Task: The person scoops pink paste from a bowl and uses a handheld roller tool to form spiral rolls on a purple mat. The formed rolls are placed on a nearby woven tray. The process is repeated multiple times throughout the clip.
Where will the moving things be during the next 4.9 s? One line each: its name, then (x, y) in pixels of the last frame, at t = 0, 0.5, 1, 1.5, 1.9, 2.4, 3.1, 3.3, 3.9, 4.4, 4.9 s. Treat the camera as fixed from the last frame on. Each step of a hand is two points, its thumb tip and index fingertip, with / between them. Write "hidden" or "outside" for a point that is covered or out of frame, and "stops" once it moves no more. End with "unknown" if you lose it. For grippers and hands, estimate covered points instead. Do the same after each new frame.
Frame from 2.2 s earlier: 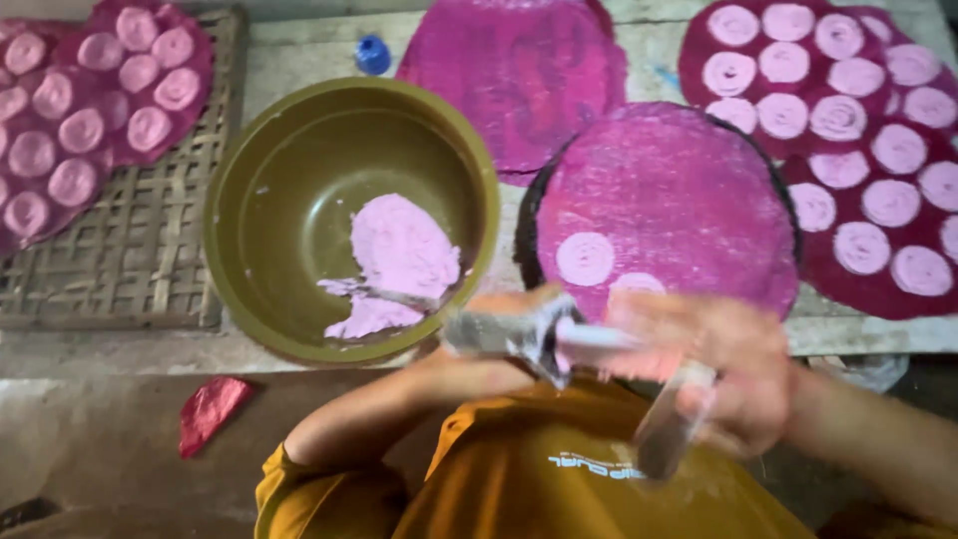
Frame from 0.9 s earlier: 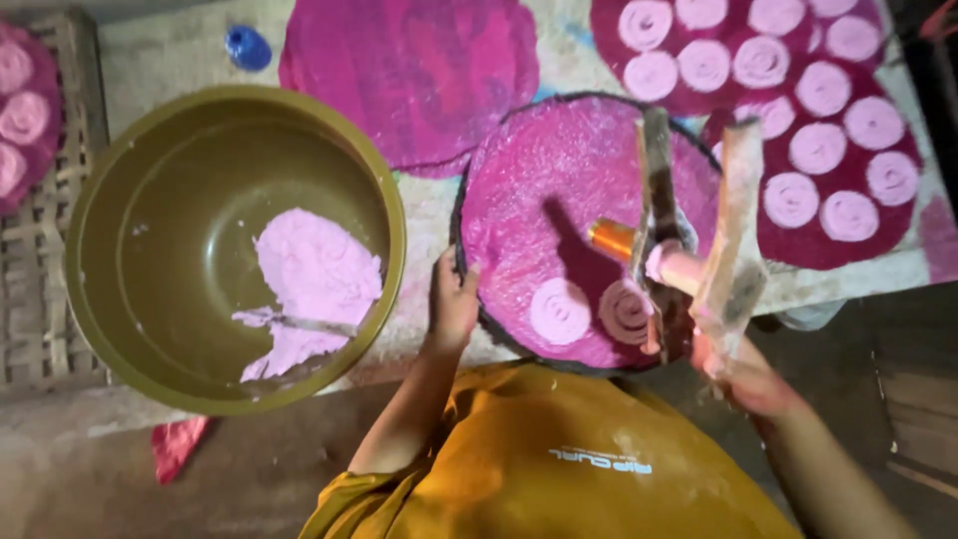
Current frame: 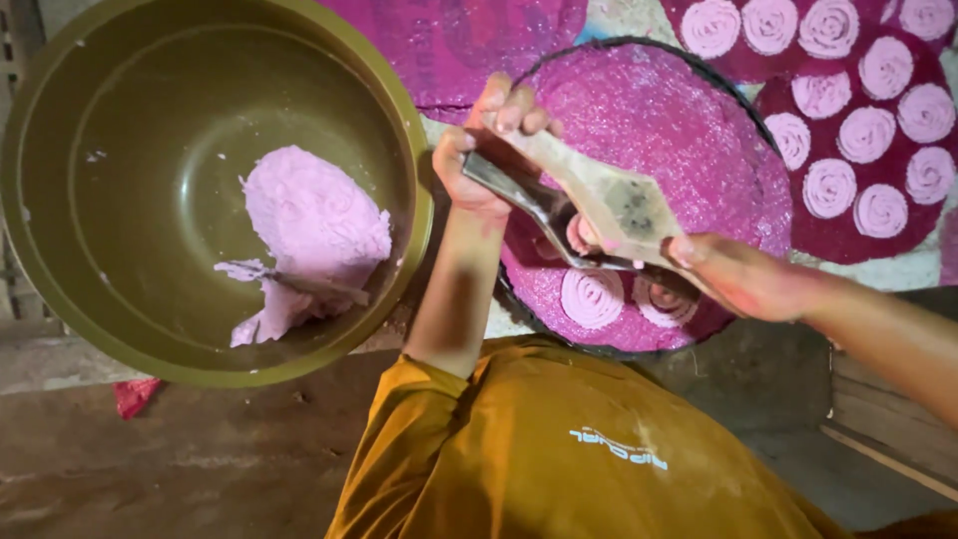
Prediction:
wooden press plunger: (621, 210) (600, 201) (663, 198) (711, 162) (778, 167) (649, 225) (581, 191) (607, 205) (625, 205) (578, 206) (603, 164)
metal press barrel with orange nozzle: (566, 232) (544, 224) (592, 222) (638, 173) (688, 170) (588, 259) (534, 223) (555, 234) (568, 240) (525, 239) (548, 197)
small pink dough spiral: hidden hidden (535, 251) (547, 261) (408, 274) hidden hidden hidden hidden hidden hidden
left hand: (466, 138)/(484, 110) (429, 108)/(458, 112) (465, 76)/(544, 67) (544, 272)/(549, 224) (377, 266)/(389, 230) (466, 157)/(541, 84) (413, 113)/(439, 109) (424, 133)/(452, 128) (433, 118)/(463, 117) (374, 114)/(410, 112) (403, 52)/(444, 55)
right hand: (679, 243)/(646, 284) (655, 246)/(631, 276) (733, 242)/(683, 282) (748, 225)/(679, 221) (818, 241)/(726, 203) (696, 244)/(653, 286) (639, 226)/(626, 257) (668, 233)/(655, 278) (687, 233)/(669, 284) (643, 235)/(640, 287) (661, 195)/(664, 240)

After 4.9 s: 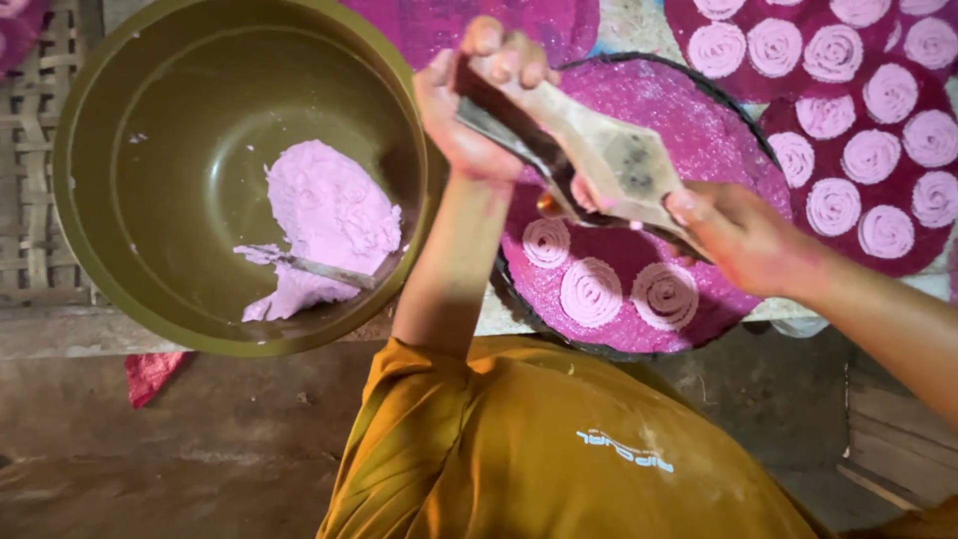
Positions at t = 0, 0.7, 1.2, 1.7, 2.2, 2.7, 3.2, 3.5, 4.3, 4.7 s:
wooden press plunger: (623, 162) (673, 175) (632, 141) (671, 132) (775, 200) (823, 195) (847, 212) (836, 216) (845, 234) (849, 232)
metal press barrel with orange nozzle: (569, 192) (616, 209) (577, 163) (610, 148) (702, 190) (748, 197) (767, 205) (754, 210) (767, 224) (768, 221)
left hand: (445, 51)/(482, 54) (496, 74)/(537, 74) (500, 119)/(523, 109) (514, 207)/(510, 170) (511, 246)/(515, 230) (523, 229)/(525, 213) (517, 260)/(521, 251) (528, 280)/(536, 268) (539, 273)/(538, 267) (385, 209)/(392, 186)
right hand: (677, 196)/(679, 243) (733, 210)/(725, 260) (685, 184)/(658, 197) (719, 183)/(665, 184) (802, 269)/(727, 258) (848, 277)/(754, 233) (861, 288)/(775, 260) (847, 293)/(767, 270) (854, 307)/(768, 267) (850, 306)/(773, 271)

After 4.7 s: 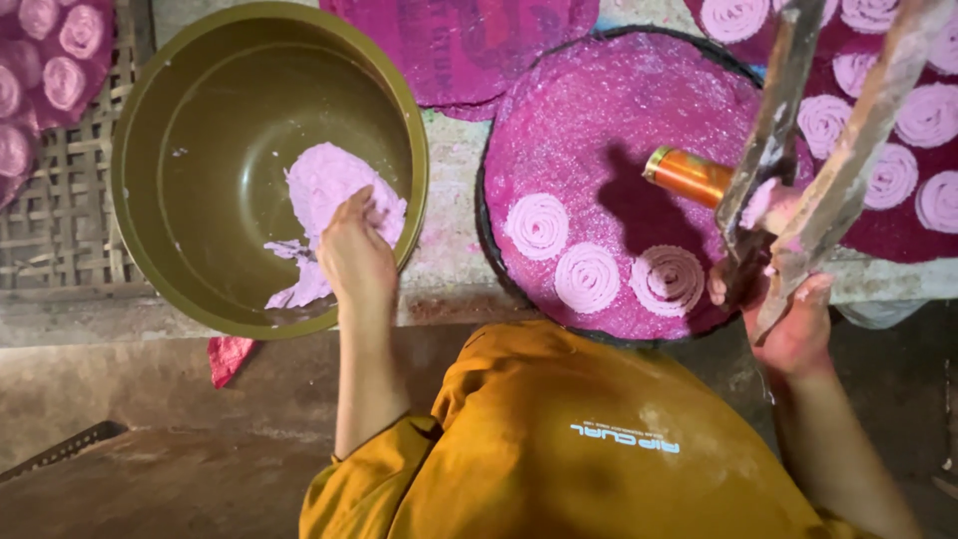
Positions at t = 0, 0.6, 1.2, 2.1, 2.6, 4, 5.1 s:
wooden press plunger: (831, 202) (817, 196) (818, 204) (543, 195) (555, 179) (533, 148) (635, 115)
metal press barrel with orange nozzle: (744, 198) (736, 199) (742, 192) (508, 217) (520, 210) (502, 177) (591, 142)
round tray with purple mat: (644, 184) (644, 184) (623, 187) stops
left hand: (367, 212)/(375, 192) (488, 271)/(498, 235) (506, 233)/(498, 208) (399, 127)/(430, 148) (388, 114)/(426, 136) (364, 62)/(402, 88) (557, 170)/(572, 130)
right hand: (834, 282)/(758, 250) (821, 282)/(741, 252) (829, 274)/(744, 239) (585, 213)/(590, 221) (601, 199)/(603, 206) (585, 170)/(594, 197) (687, 151)/(685, 193)

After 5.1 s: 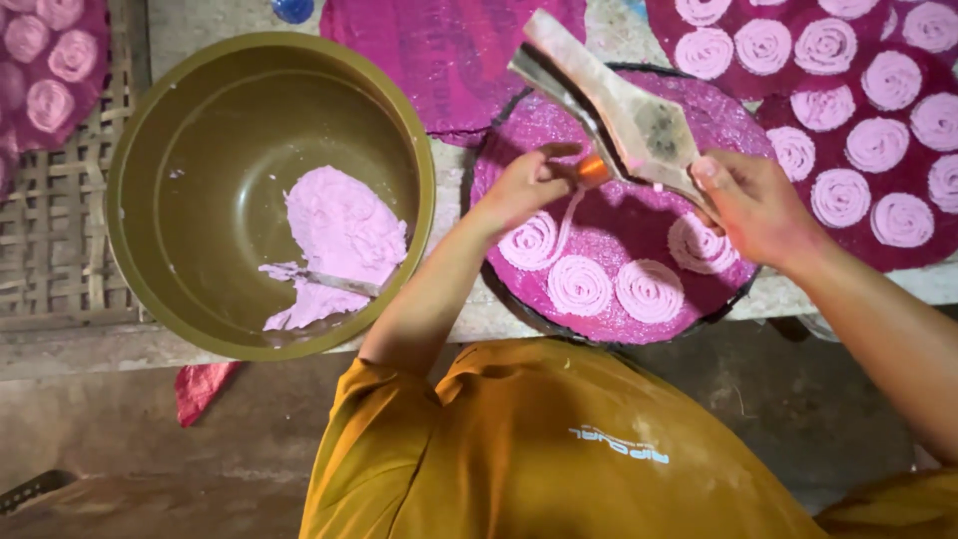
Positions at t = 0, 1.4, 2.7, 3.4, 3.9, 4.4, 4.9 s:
wooden press plunger: (648, 132) (758, 193) (833, 173) (609, 531) (122, 336) (33, 192) (41, 183)
metal press barrel with orange nozzle: (606, 157) (704, 204) (777, 193) (506, 463) (187, 349) (74, 301) (92, 292)
wooden-handled spatula: (340, 283) (340, 283) (340, 283) (340, 283) (285, 267) (243, 255) (299, 220)
left hand: (567, 185)/(581, 147) (507, 221)/(508, 202) (542, 238)/(533, 183) (496, 473)/(512, 447) (160, 381)/(186, 330) (86, 256)/(44, 224) (99, 255)/(48, 232)
right hand: (699, 165)/(694, 205) (792, 253)/(725, 250) (843, 253)/(782, 234) outside/(659, 504) (167, 294)/(156, 243) (291, 263)/(285, 241) (298, 233)/(319, 231)

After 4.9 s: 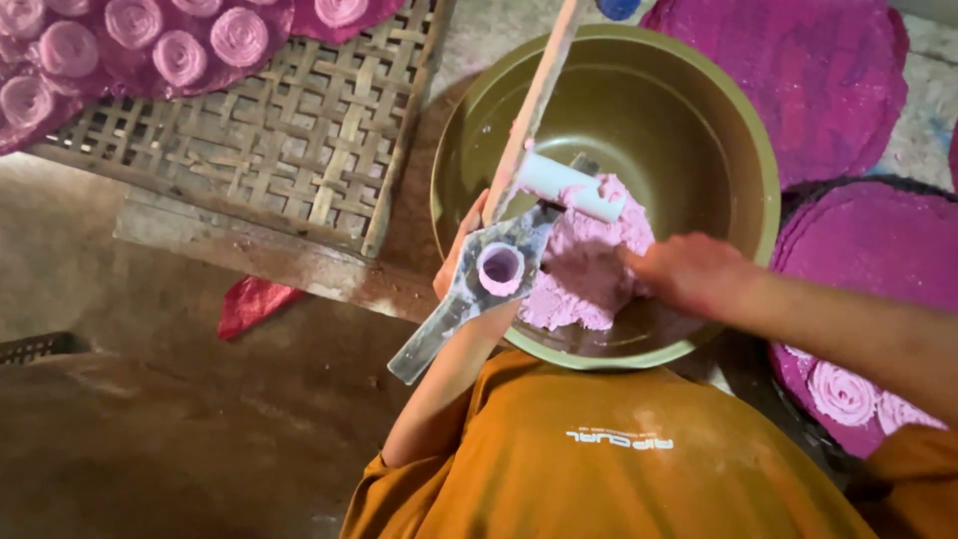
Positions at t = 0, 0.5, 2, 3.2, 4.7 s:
wooden press plunger: (521, 157) (513, 142) (639, 148) (536, 53) outside
metal press barrel with orange nozzle: (498, 269) (492, 249) (544, 243) (524, 147) outside
wooden-handled spatula: (617, 258) (635, 316) (597, 245) (604, 258) (731, 282)
left hand: (529, 241)/(487, 199) (523, 230)/(485, 181) (588, 255)/(576, 179) (543, 160)/(476, 88) outside
right hand: (641, 278)/(643, 278) (698, 325)/(665, 310) (662, 283)/(657, 267) (642, 295)/(627, 251) outside

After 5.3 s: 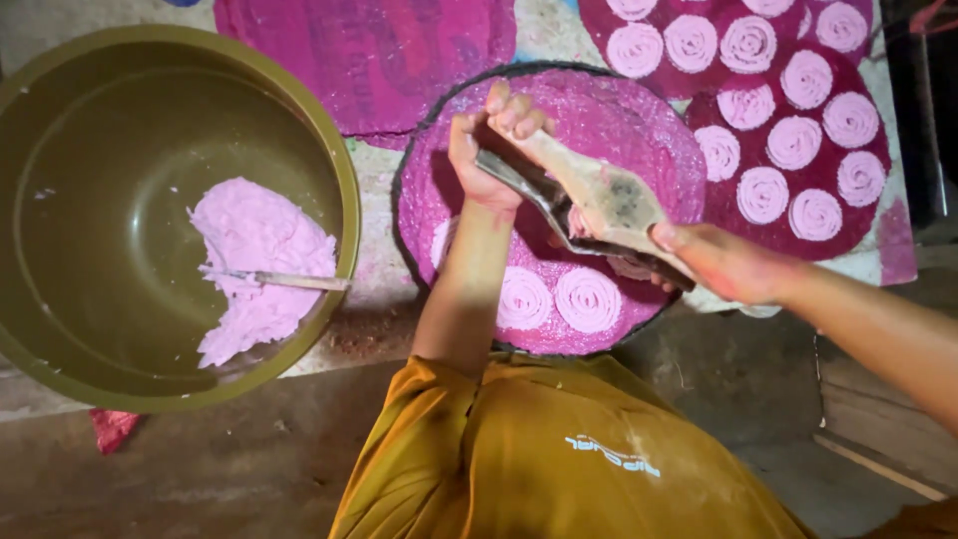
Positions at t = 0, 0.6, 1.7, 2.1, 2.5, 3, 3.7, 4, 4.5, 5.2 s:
wooden press plunger: (617, 199) (619, 210) (605, 208) (653, 170) (598, 200) (692, 185) (785, 144) (831, 162) (632, 219) (575, 185)
metal press barrel with orange nozzle: (566, 219) (564, 226) (548, 227) (596, 189) (543, 220) (635, 204) (723, 146) (758, 159) (580, 242) (534, 207)
small pink dough spiral: hidden hidden (553, 243) (553, 243) (553, 243) (553, 243) (592, 248) (494, 219) hidden hidden
left hand: (475, 119)/(489, 117) (461, 108)/(482, 119) (428, 97)/(462, 105) (486, 44)/(524, 57) (428, 80)/(461, 91) (541, 55)/(580, 63) (569, 256)/(595, 218) (482, 227)/(491, 201) (457, 99)/(520, 103) (407, 86)/(450, 113)
right hand: (663, 228)/(649, 279) (669, 237)/(652, 286) (657, 240)/(647, 296) (698, 208)/(683, 255) (646, 230)/(637, 286) (741, 221)/(721, 274) (813, 201)/(743, 199) (864, 222)/(765, 202) (679, 235)/(650, 284) (620, 204)/(622, 247)

